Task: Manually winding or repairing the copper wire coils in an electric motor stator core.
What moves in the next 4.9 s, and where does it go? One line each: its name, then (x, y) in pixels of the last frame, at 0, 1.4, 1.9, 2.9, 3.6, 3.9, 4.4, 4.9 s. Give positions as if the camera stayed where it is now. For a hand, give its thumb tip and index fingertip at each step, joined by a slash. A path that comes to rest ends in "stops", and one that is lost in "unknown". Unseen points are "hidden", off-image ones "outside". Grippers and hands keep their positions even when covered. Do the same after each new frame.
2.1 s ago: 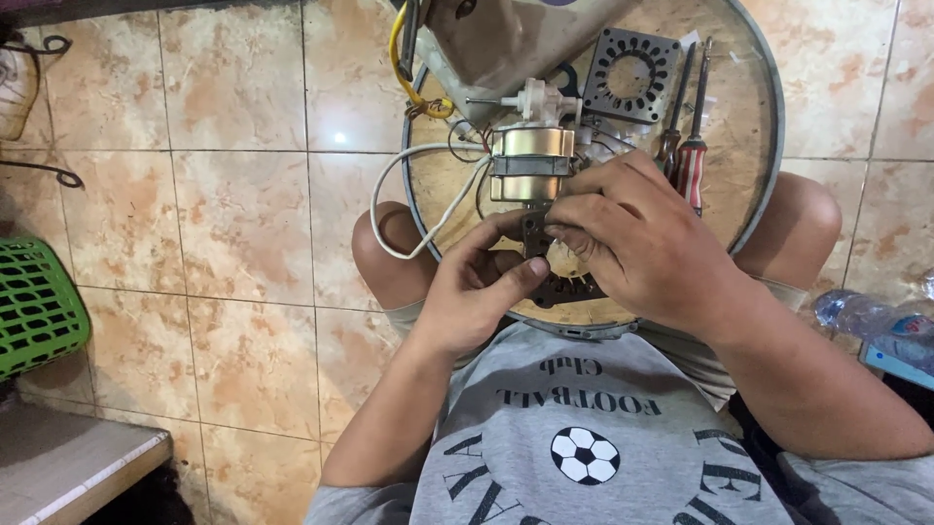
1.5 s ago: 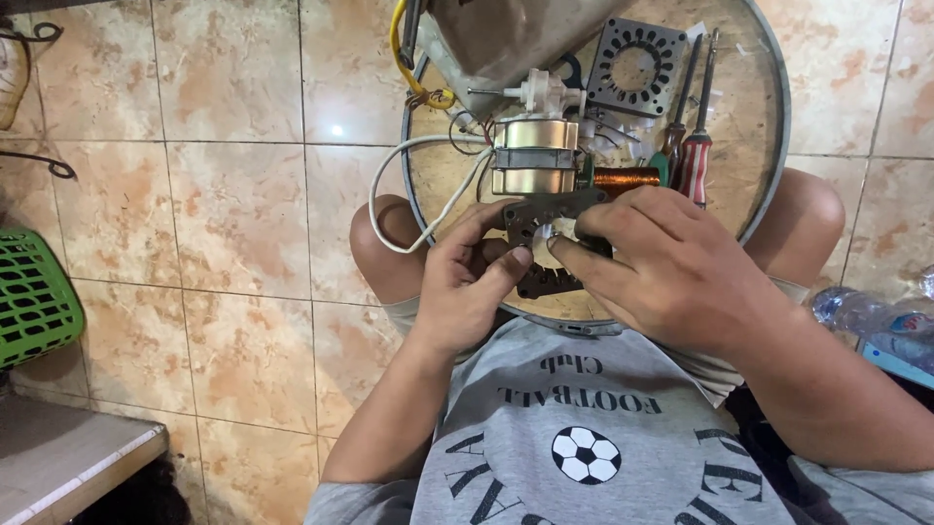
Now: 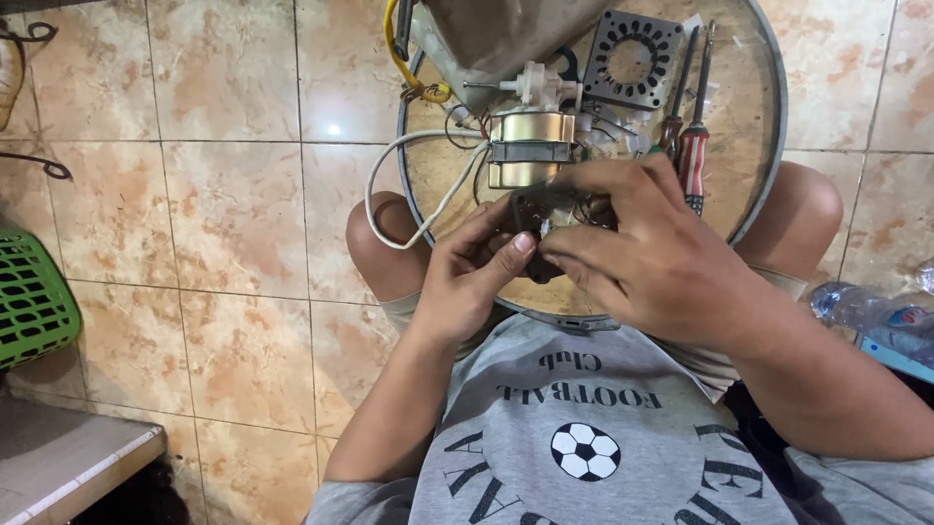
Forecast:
dark brown slotted stator core: (562, 233) (551, 219) (548, 216) (558, 220) (560, 241) (560, 247) (556, 242) (547, 233)
right hand: (566, 259)/(550, 240) (581, 264)/(557, 228) (569, 259)/(550, 221) (553, 246)/(542, 228) (556, 214)/(557, 193) (555, 222)/(556, 205) (570, 224)/(560, 203) (579, 260)/(551, 231)

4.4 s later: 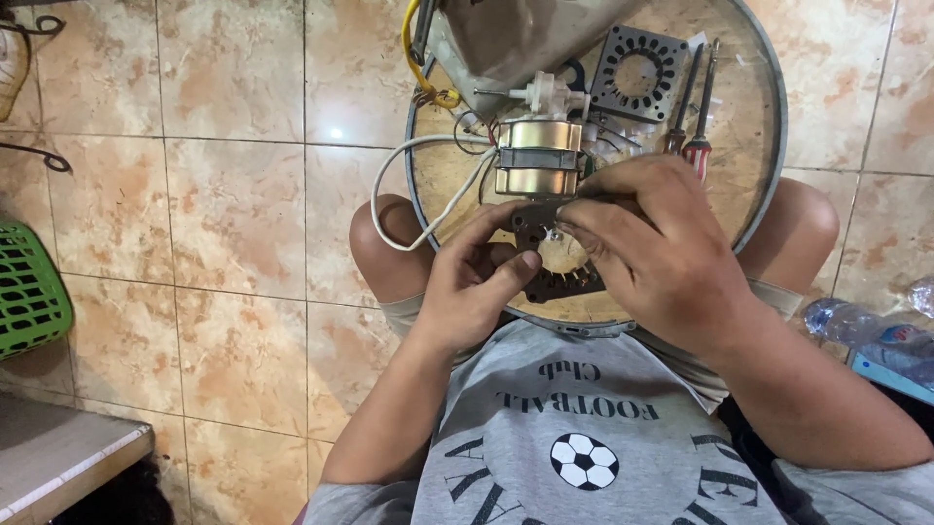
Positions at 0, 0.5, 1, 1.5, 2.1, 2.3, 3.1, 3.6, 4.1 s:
dark brown slotted stator core: (562, 249) (553, 240) (552, 241) (553, 237) (557, 230) (560, 238) (566, 257) stops
left hand: (531, 266)/(530, 210) (518, 257)/(522, 203) (516, 253)/(521, 209) (513, 251)/(518, 207) (521, 251)/(523, 198) (528, 256)/(531, 203) (531, 265)/(544, 219) stops
right hand: (577, 232)/(568, 211) (584, 268)/(558, 239) (564, 276)/(541, 234) (561, 273)/(560, 248) (564, 272)/(558, 248) (561, 263)/(552, 241) (558, 231)/(573, 213) (560, 236)/(570, 215) (556, 236)/(567, 216)

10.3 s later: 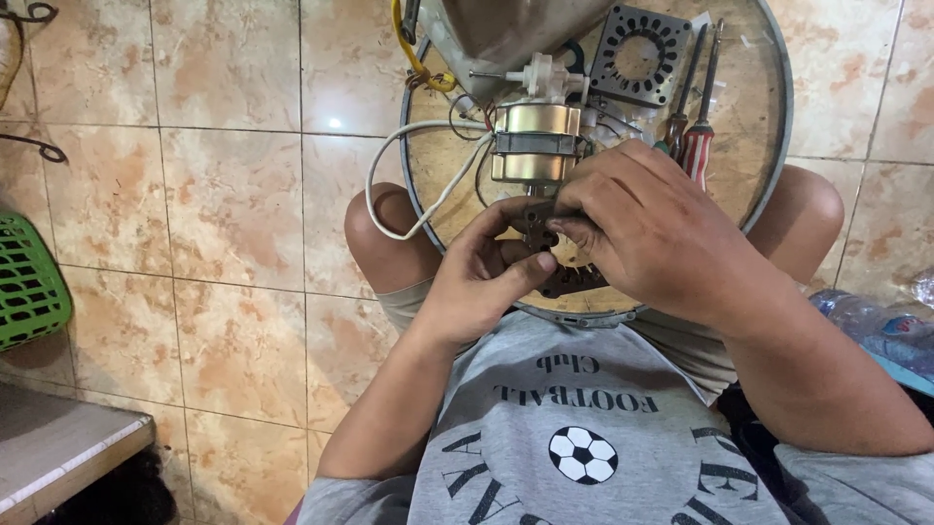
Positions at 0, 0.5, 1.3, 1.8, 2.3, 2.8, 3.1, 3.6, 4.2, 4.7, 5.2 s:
dark brown slotted stator core: (569, 246) (569, 247) (571, 248) (571, 248) (569, 244) (567, 241) (561, 228) (557, 227) stops
left hand: (544, 268)/(543, 210) (543, 254)/(542, 208) (526, 253)/(535, 213) (532, 263)/(538, 211) (539, 267)/(539, 207) (546, 261)/(541, 209) (545, 245)/(535, 197) (530, 240)/(527, 196) (525, 246)/(525, 198) (513, 239)/(518, 194) (503, 234)/(515, 197)
right hand: (560, 222)/(571, 204) (556, 219)/(567, 200) (564, 227)/(564, 201) (570, 229)/(567, 206) (568, 226)/(563, 200) (560, 227)/(562, 201) (560, 224)/(563, 201) (592, 225)/(565, 205) (595, 258)/(554, 222) (571, 260)/(548, 230) (579, 248)/(547, 221)

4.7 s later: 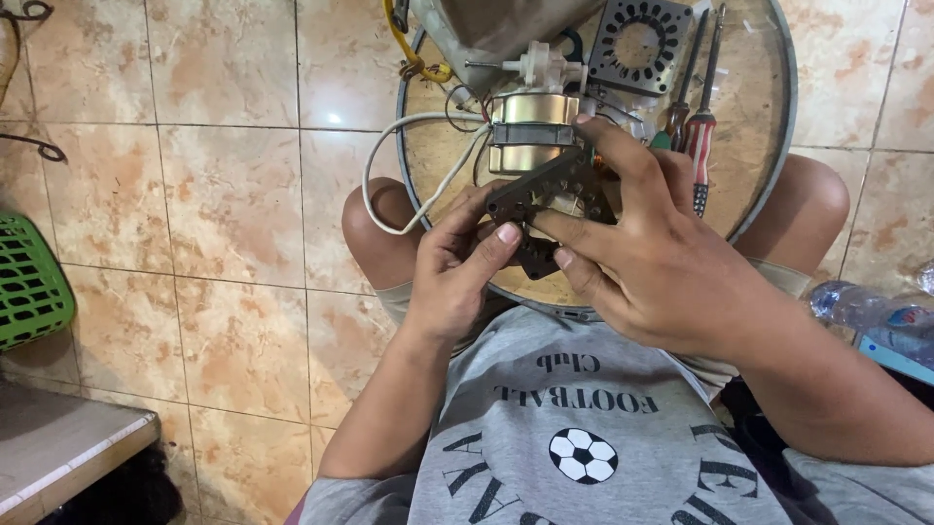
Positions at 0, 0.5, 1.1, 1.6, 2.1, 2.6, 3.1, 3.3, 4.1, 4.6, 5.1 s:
dark brown slotted stator core: (552, 214) (553, 216) (555, 217) (559, 213) (556, 214) (558, 213) (570, 246) (574, 253) (590, 249) (587, 257) (584, 247)
left hand: (510, 236)/(514, 191) (500, 231)/(512, 193) (512, 235)/(525, 203) (519, 235)/(527, 198) (513, 226)/(522, 197) (515, 226)/(523, 197) (526, 234)/(547, 214) (528, 237)/(551, 219) (532, 245)/(544, 223) (556, 282)/(561, 243) (554, 269)/(556, 229)
right hand: (569, 258)/(545, 227) (577, 245)/(544, 218) (568, 243)/(549, 219) (570, 246)/(557, 225) (577, 245)/(573, 222) (572, 246)/(575, 227) (584, 260)/(540, 237) (574, 219)/(549, 208) (556, 226)/(544, 195) (578, 249)/(542, 229) (562, 244)/(534, 219)

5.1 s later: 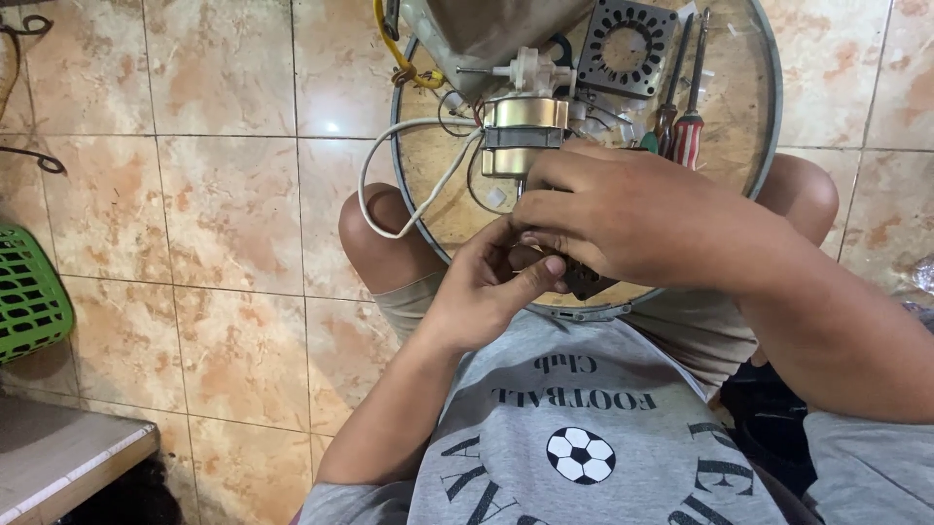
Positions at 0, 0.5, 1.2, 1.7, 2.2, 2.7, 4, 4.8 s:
dark brown slotted stator core: (581, 248) (567, 236) (551, 253) (556, 233) (564, 243) (569, 235) (554, 214) (548, 210)
left hand: (552, 270)/(553, 231) (532, 252)/(531, 217) (518, 256)/(524, 226) (516, 246)/(523, 211) (536, 252)/(536, 211) (536, 258)/(539, 211) (520, 239)/(514, 200) (500, 225)/(511, 195)
right hand: (559, 246)/(531, 222) (564, 232)/(552, 209) (604, 210)/(575, 190) (577, 235)/(555, 209) (555, 228)/(546, 213) (562, 218)/(554, 200) (597, 249)/(560, 222) (562, 259)/(548, 222)

